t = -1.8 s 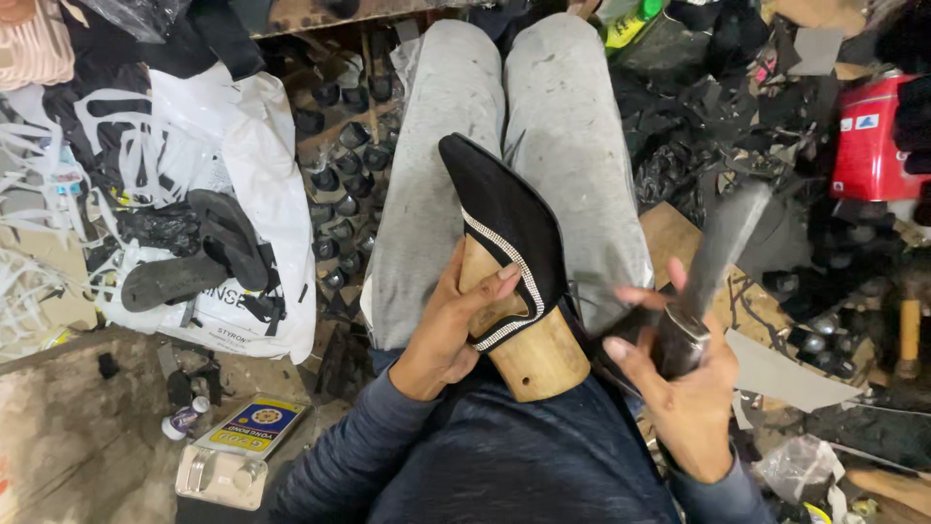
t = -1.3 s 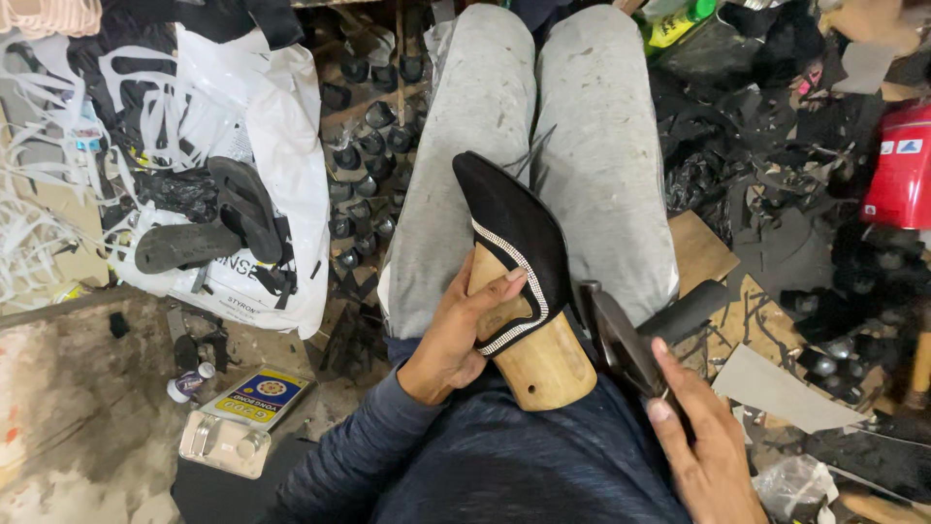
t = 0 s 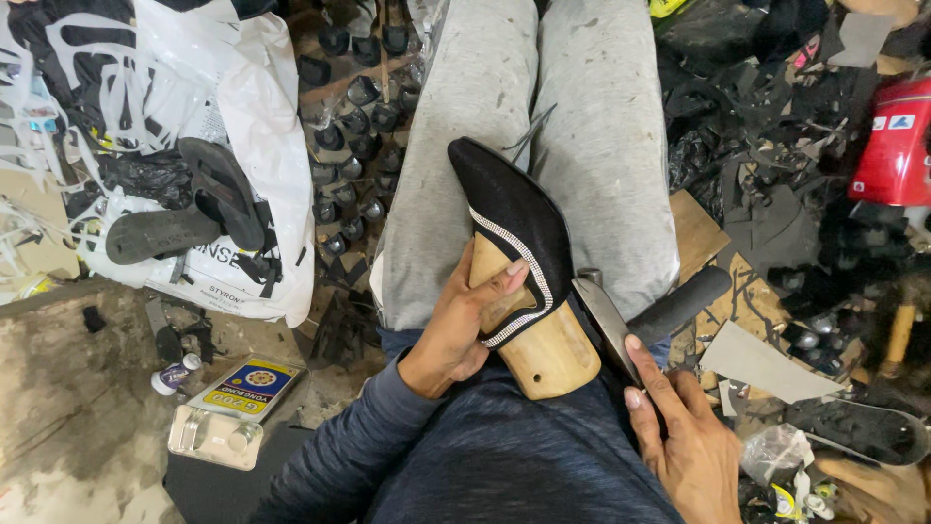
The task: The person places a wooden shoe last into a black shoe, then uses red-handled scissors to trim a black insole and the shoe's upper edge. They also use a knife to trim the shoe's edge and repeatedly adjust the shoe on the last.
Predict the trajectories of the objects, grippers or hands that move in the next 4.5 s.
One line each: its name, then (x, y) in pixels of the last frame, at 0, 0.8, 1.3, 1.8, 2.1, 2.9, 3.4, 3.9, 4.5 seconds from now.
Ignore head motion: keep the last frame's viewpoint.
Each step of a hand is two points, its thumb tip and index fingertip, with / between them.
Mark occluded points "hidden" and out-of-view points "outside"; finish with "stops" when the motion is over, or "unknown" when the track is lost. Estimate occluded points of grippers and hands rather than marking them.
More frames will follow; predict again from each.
broad-bladed knife: (623, 357) (623, 354) (621, 351) (619, 347) (618, 346) (614, 338) (611, 337) (611, 334) (610, 329)
right hand: (631, 396)/(637, 344) (628, 394)/(637, 341) (624, 392)/(635, 339) (622, 389)/(635, 336) (621, 387)/(635, 332) (617, 376)/(629, 322) (614, 373)/(626, 318) stops

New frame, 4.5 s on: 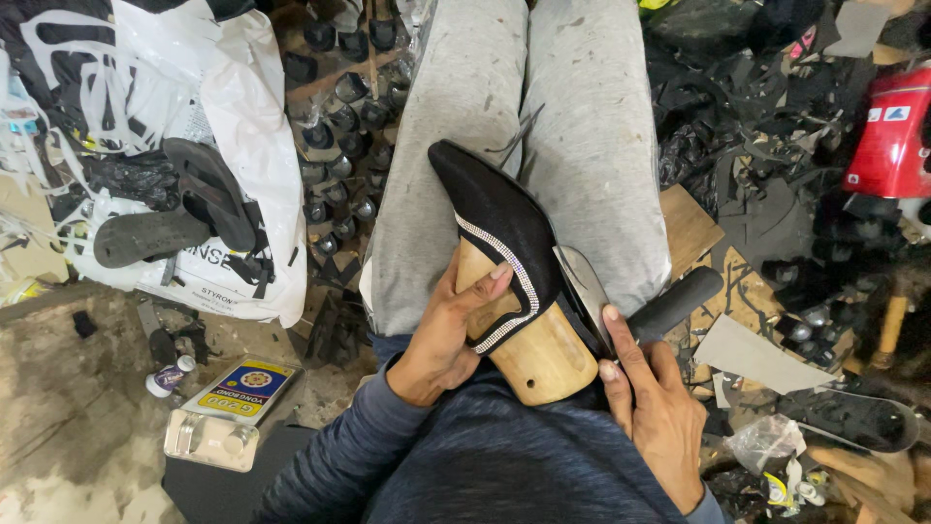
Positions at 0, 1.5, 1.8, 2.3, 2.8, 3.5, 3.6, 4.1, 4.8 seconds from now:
black pointed shoe on wooden last: (509, 271) (509, 278) (503, 282) (507, 288) stops
broad-bladed knife: (601, 329) (602, 326) (604, 330) (651, 317) (609, 351) (602, 346) stops
left hand: (501, 270)/(500, 231) (500, 281)/(500, 239) (495, 288)/(491, 239) (498, 297)/(494, 246) (501, 297)/(496, 250) (496, 299)/(492, 249) stops
right hand: (605, 365)/(615, 312) (614, 359)/(615, 310) (616, 364)/(614, 313) (646, 345)/(648, 295) (621, 386)/(622, 337) (612, 380)/(615, 331) stops

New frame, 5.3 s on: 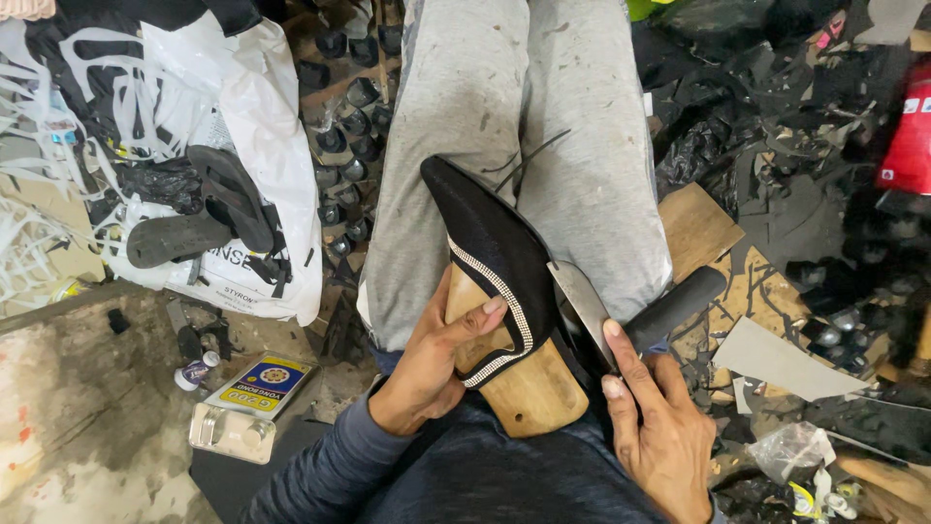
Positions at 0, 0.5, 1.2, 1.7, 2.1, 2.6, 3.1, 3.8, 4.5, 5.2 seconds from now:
black pointed shoe on wooden last: (502, 294) (501, 292) (499, 292) (488, 245) (503, 174) (470, 116) (480, 97) (496, 77) (515, 72) (525, 120)
broad-bladed knife: (602, 345) (603, 336) (601, 320) (624, 273) (736, 238) (662, 199) (676, 176) (688, 151) (673, 136) (646, 136)
left hand: (492, 304)/(490, 251) (493, 300)/(491, 250) (489, 303)/(485, 256) (454, 294)/(510, 214) (332, 101)/(477, 41) outside outside outside outside (461, 113)/outside
right hand: (610, 380)/(616, 328) (611, 372)/(615, 319) (613, 358)/(613, 304) (602, 332)/(639, 239) (560, 323)/(734, 200) (539, 293)/(743, 167) (541, 286)/(739, 141) (552, 269)/(724, 118) (580, 259)/(680, 110) (613, 267)/(638, 134)

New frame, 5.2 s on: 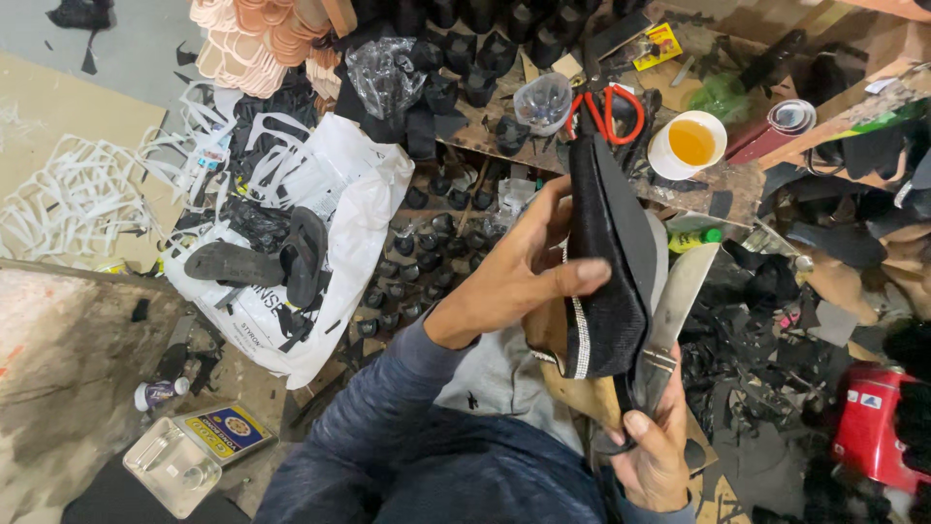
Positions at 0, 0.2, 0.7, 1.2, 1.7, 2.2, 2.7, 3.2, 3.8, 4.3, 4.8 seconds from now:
black pointed shoe on wooden last: (604, 288) (597, 304) (561, 354) (561, 358) (537, 397) (537, 399) (536, 396) (537, 389) (536, 392) (538, 392) (520, 341)
broad-bladed knife: (669, 332) (641, 390) (675, 371) (688, 380) (640, 437) (619, 463) (613, 449) (614, 448) (616, 436) (620, 422) (667, 358)
left hand: (597, 266)/(599, 180) (608, 332)/(589, 194) (535, 320)/(590, 270) (526, 309)/(583, 275) (579, 384)/(549, 320) (573, 396)/(548, 328) (571, 397)/(547, 323) (571, 390)/(549, 321) (573, 397)/(549, 321) (574, 395)/(547, 321) (485, 319)/(567, 255)
right hand: (630, 414)/(661, 331) (642, 428)/(637, 351) (680, 408)/(662, 360) (687, 412)/(686, 356) (641, 467)/(647, 422) (625, 505)/(625, 454) (621, 495)/(618, 442) (623, 496)/(620, 444) (627, 488)/(622, 435) (635, 468)/(625, 416) (679, 375)/(653, 342)

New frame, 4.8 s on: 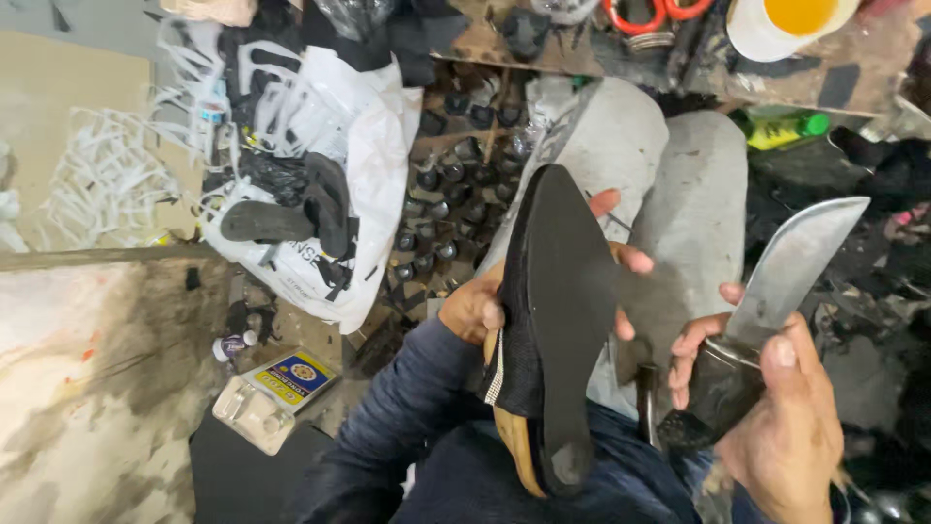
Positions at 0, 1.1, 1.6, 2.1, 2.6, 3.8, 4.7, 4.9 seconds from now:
black pointed shoe on wooden last: (553, 327) (433, 145) (393, 10) outside outside outside (737, 113) (708, 116)
broad-bladed knife: (754, 323) outside outside stops
left hand: (503, 316)/(613, 198) (327, 103)/(404, 4) (343, 94)/outside unknown
right hand: (768, 341)/(732, 294) outside (646, 20)/outside (732, 170)/outside (731, 209)/(872, 55) (706, 225)/(818, 108) (718, 297)/(651, 187) (691, 300)/(654, 183)

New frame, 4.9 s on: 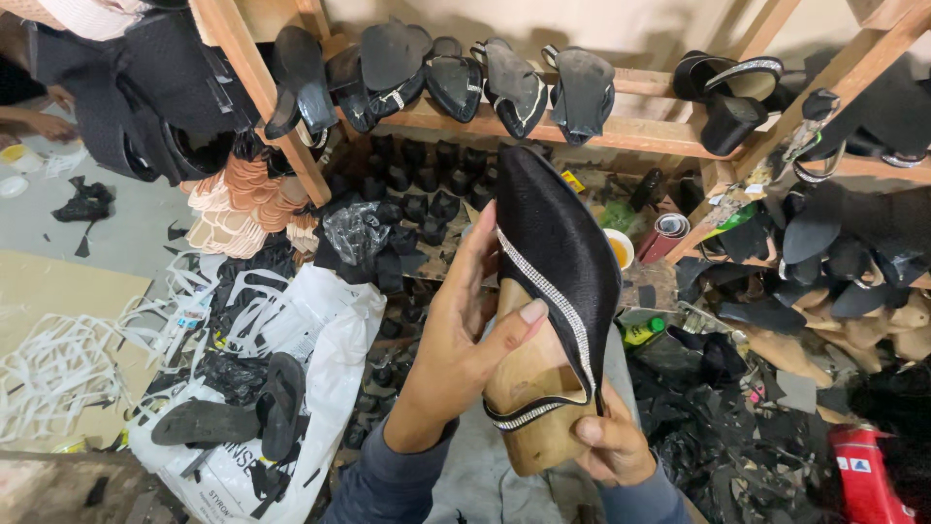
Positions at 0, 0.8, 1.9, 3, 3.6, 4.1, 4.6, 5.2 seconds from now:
black pointed shoe on wooden last: (553, 306) (502, 303) (446, 333) (489, 379) (480, 378) stops
red-handled scissors: (532, 231) (532, 231) (536, 245) (573, 378) (570, 384) (575, 387) (576, 390) (563, 383)
left hand: (541, 318)/(497, 207) (471, 339)/(484, 254) (417, 318)/(441, 287) (511, 392)/(478, 316) (503, 395)/(470, 316) (499, 392)/(465, 312) (496, 391)/(456, 308) (504, 398)/(460, 307)
right hand: (581, 424)/(549, 356) (505, 421)/(533, 333) (508, 249)/(517, 242) (584, 410)/(603, 369) (580, 411)/(598, 378) (583, 410)/(600, 381) (585, 416)/(601, 389) (573, 409)/(594, 386)

